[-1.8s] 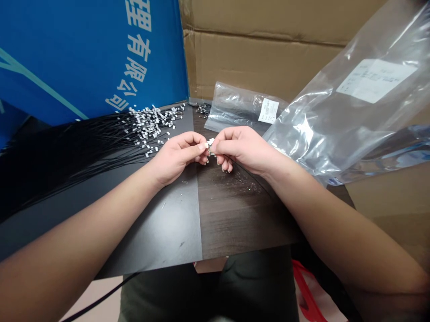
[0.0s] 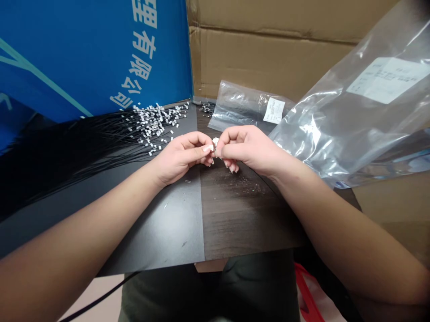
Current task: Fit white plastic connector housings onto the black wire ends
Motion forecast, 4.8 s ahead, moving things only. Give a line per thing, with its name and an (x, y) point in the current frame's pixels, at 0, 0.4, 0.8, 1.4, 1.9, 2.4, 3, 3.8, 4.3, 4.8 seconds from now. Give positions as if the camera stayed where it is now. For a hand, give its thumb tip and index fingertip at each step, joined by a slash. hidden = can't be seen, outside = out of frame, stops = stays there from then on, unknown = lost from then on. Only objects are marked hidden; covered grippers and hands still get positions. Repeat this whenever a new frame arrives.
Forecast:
white plastic connector housing: (212, 148) (212, 149) (212, 149) (212, 149) (212, 148) (211, 144) (206, 141) (206, 141) (210, 145) (212, 147)
thin black wire: (266, 186) (266, 186) (266, 187) (266, 187) (266, 187) (261, 186) (258, 188) (255, 191) (258, 190) (260, 190)
left hand: (218, 151)/(212, 151) (218, 152)/(212, 152) (218, 153)/(212, 152) (218, 152)/(212, 152) (218, 151)/(212, 151) (217, 147)/(210, 148) (211, 143)/(205, 144) (212, 143)/(205, 144) (218, 146)/(209, 149) (220, 148)/(211, 151)
right hand: (218, 156)/(219, 154) (218, 158)/(220, 155) (218, 159)/(220, 155) (218, 159)/(222, 156) (217, 157)/(221, 155) (215, 154)/(217, 153) (214, 148)/(215, 149) (213, 149)/(215, 147) (216, 153)/(216, 151) (215, 158)/(217, 154)

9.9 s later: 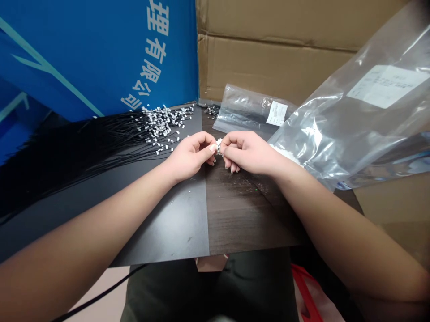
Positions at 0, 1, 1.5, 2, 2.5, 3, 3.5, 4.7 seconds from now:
thin black wire: (261, 194) (261, 191) (262, 191) (261, 191) (261, 190) (260, 190) (258, 193) (246, 203)
right hand: (221, 153)/(222, 155) (220, 152)/(222, 156) (219, 152)/(220, 156) (218, 153)/(221, 155) (219, 153)/(221, 156) (217, 151)/(220, 154) (220, 154)/(221, 155) (218, 146)/(210, 144)

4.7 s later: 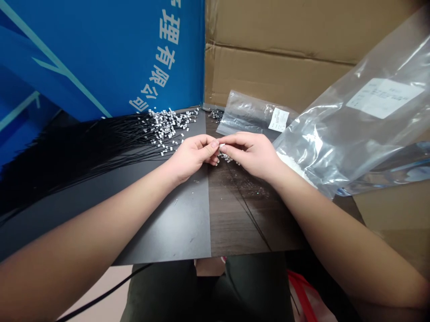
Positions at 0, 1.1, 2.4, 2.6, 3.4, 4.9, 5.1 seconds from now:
thin black wire: (249, 206) (229, 212) (224, 211) (223, 212) (223, 213) (218, 213) (216, 213)
left hand: (227, 144)/(217, 152) (227, 148)/(221, 151) (224, 150)/(222, 155) (222, 150)/(221, 156) (219, 151)/(219, 155) stops
right hand: (222, 149)/(214, 147) (221, 143)/(221, 141) (224, 146)/(227, 150) stops

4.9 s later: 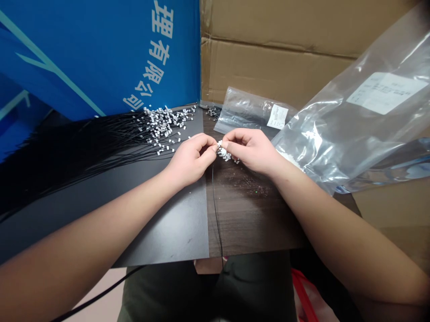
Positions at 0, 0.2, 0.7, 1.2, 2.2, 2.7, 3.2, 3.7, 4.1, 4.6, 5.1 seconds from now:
thin black wire: (216, 213) (214, 213) (212, 213) (212, 213) (207, 213) (207, 214) (214, 214) (217, 215) (224, 214) (231, 213) (230, 213)

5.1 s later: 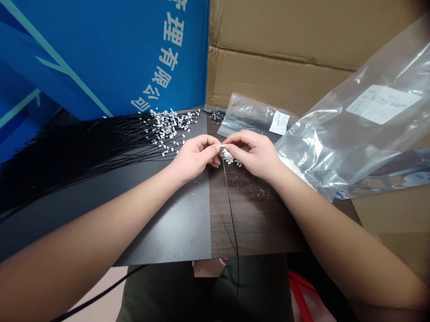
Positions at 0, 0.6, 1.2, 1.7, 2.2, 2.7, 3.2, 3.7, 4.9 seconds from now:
thin black wire: (232, 215) (231, 214) (232, 215) (232, 214) (234, 214) (236, 213) (241, 211) (245, 209) (247, 209)

